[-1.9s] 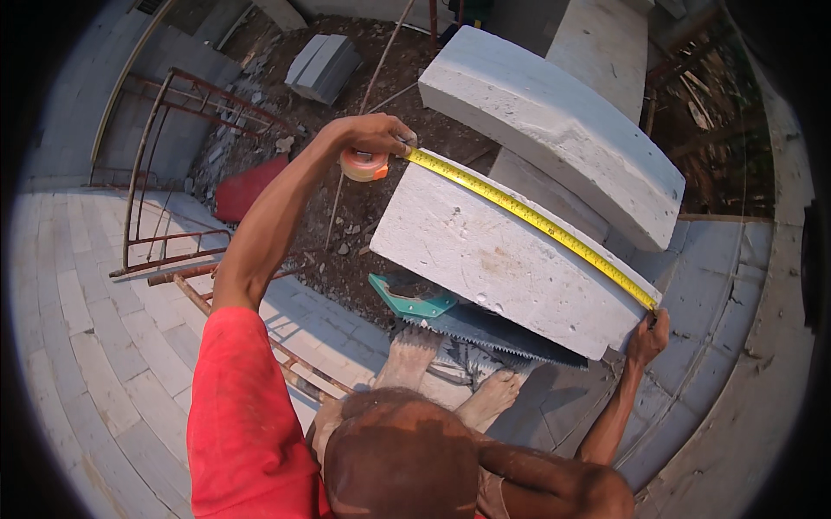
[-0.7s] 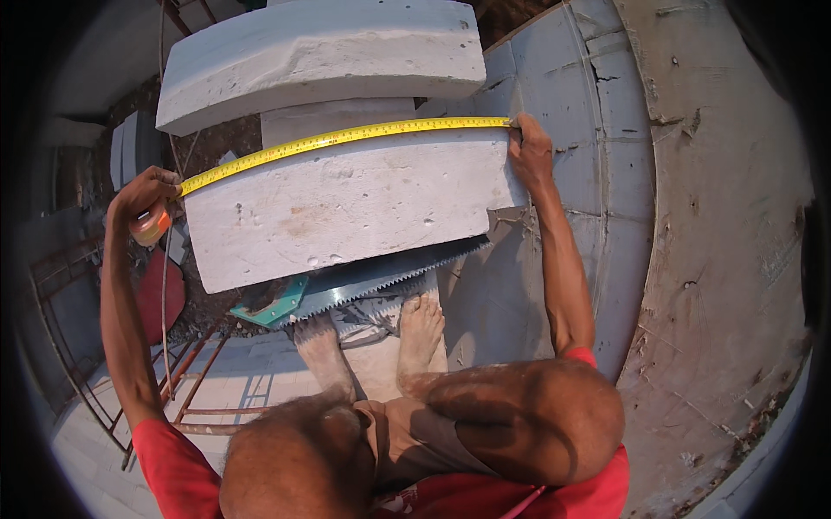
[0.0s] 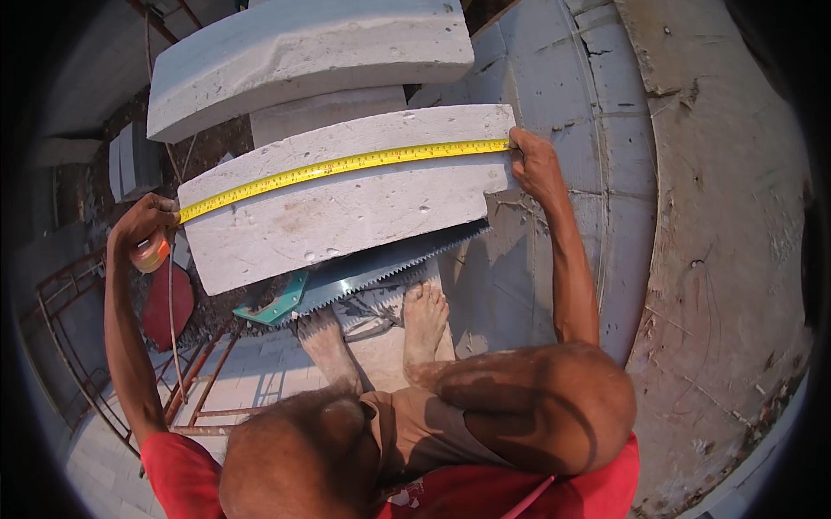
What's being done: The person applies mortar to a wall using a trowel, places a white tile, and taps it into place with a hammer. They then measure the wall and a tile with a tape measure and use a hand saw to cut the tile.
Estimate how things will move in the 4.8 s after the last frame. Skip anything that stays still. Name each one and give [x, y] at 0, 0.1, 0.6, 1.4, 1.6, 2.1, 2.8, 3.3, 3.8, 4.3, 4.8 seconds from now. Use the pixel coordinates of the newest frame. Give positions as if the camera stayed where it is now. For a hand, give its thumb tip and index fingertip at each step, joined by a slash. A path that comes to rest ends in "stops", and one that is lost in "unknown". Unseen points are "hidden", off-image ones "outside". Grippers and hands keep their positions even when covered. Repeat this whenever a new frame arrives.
orange tape measure with yellow blade: [151, 250] [155, 269] [170, 345] [416, 281] [458, 307] hidden hidden hidden [429, 316] [245, 333] [181, 301]
left hand: [174, 216]/[175, 226] [179, 233]/[179, 241] [206, 316]/[197, 302] [428, 294]/[427, 226] [397, 256]/[394, 207] [333, 178]/[337, 162] [317, 191]/[316, 181] [357, 300]/[358, 285] [448, 342]/[453, 277] [258, 310]/[262, 296] [195, 279]/[199, 279]
right hand: [518, 158]/[517, 142] [522, 175]/[521, 159] [550, 225]/[552, 218] [419, 310]/[389, 256] [447, 327]/[451, 280] [448, 407]/[463, 404] [428, 409]/[441, 407] [468, 380]/[481, 372] [430, 319]/[429, 295] [548, 219]/[543, 215] [532, 171]/[531, 170]

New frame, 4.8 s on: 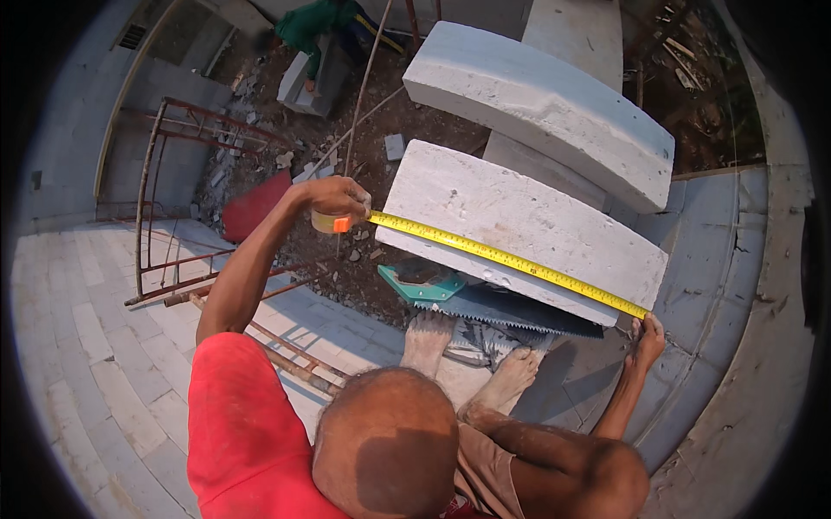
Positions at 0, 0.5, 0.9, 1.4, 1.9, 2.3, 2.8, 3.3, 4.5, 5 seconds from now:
orange tape measure with yellow blade: [332, 221] [338, 217] [340, 214] [347, 209] [342, 209] [349, 207] [348, 218] [434, 292] hidden hidden
hand saw with green handle: [484, 304] [484, 304] [484, 304] [484, 304] [484, 304] [484, 304] [484, 304] [484, 304] [518, 302] [503, 311]
left hand: [364, 216]/[362, 217] [368, 213]/[364, 214] [372, 212]/[370, 212] [377, 208]/[373, 212] [370, 205]/[369, 206] [363, 200]/[358, 203] [363, 211]/[357, 211] [451, 297]/[475, 248] [473, 324]/[502, 304] [471, 313]/[488, 309]
right hand: [649, 313]/[648, 312] [643, 309]/[643, 310] [641, 309]/[641, 309] [648, 314]/[647, 312] [644, 314]/[643, 313] [640, 314]/[638, 313] [635, 337]/[633, 337] [536, 351]/[532, 316] [453, 448]/[463, 454] [479, 459]/[485, 459]

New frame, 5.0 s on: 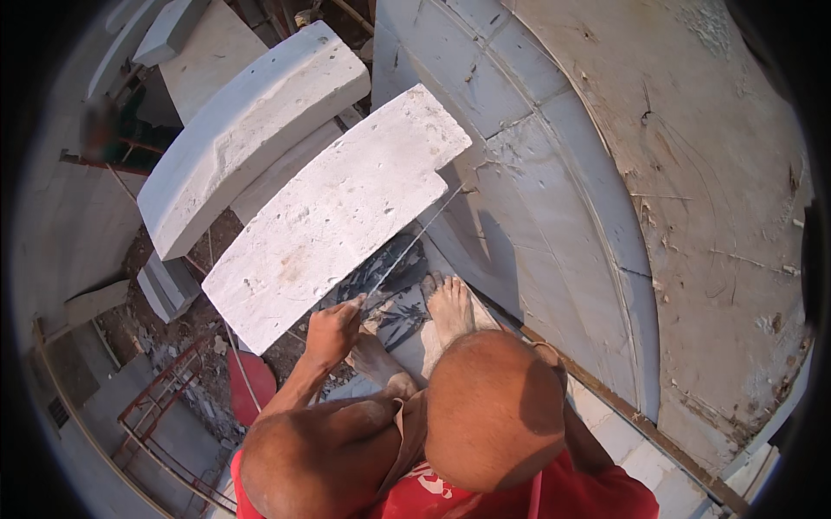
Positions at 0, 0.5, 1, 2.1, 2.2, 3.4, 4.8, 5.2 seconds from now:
hand saw with green handle: [383, 279] [450, 134] [467, 140] [463, 132] [463, 135] [494, 183] [454, 135] [445, 130]
left hand: [357, 316]/[363, 299] [432, 229]/[410, 206] [417, 171]/[404, 167] [431, 130]/[418, 138] [431, 129]/[417, 136] [424, 130]/[412, 134] [428, 131]/[414, 139] [427, 127]/[414, 130]
right hand: [524, 366]/[530, 359] [457, 327]/[439, 286] [546, 275]/[541, 263] [542, 206]/[541, 212] [540, 206]/[538, 212] [582, 264]/[565, 262] [533, 198]/[527, 207] [522, 198]/[520, 207]

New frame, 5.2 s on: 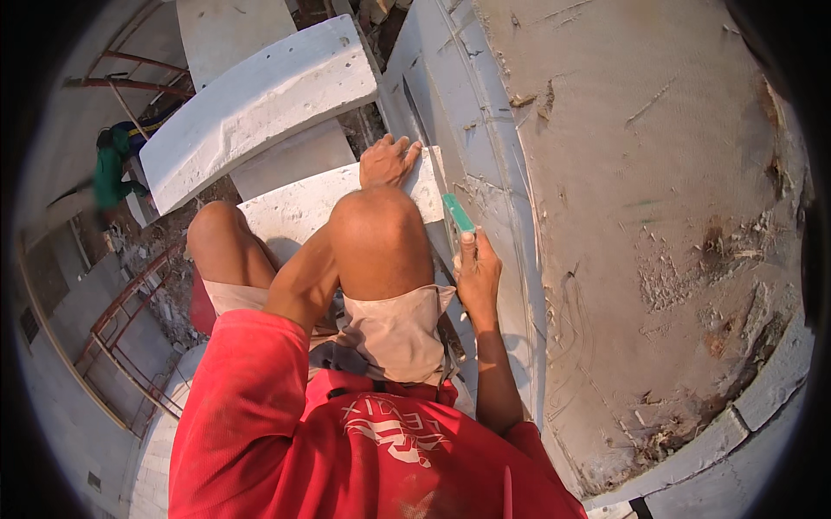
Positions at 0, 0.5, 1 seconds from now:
hand saw with green handle: [432, 162] [436, 167] [451, 221]
right hand: [467, 257]/[470, 251] [472, 248]/[471, 241] [478, 302]/[473, 289]

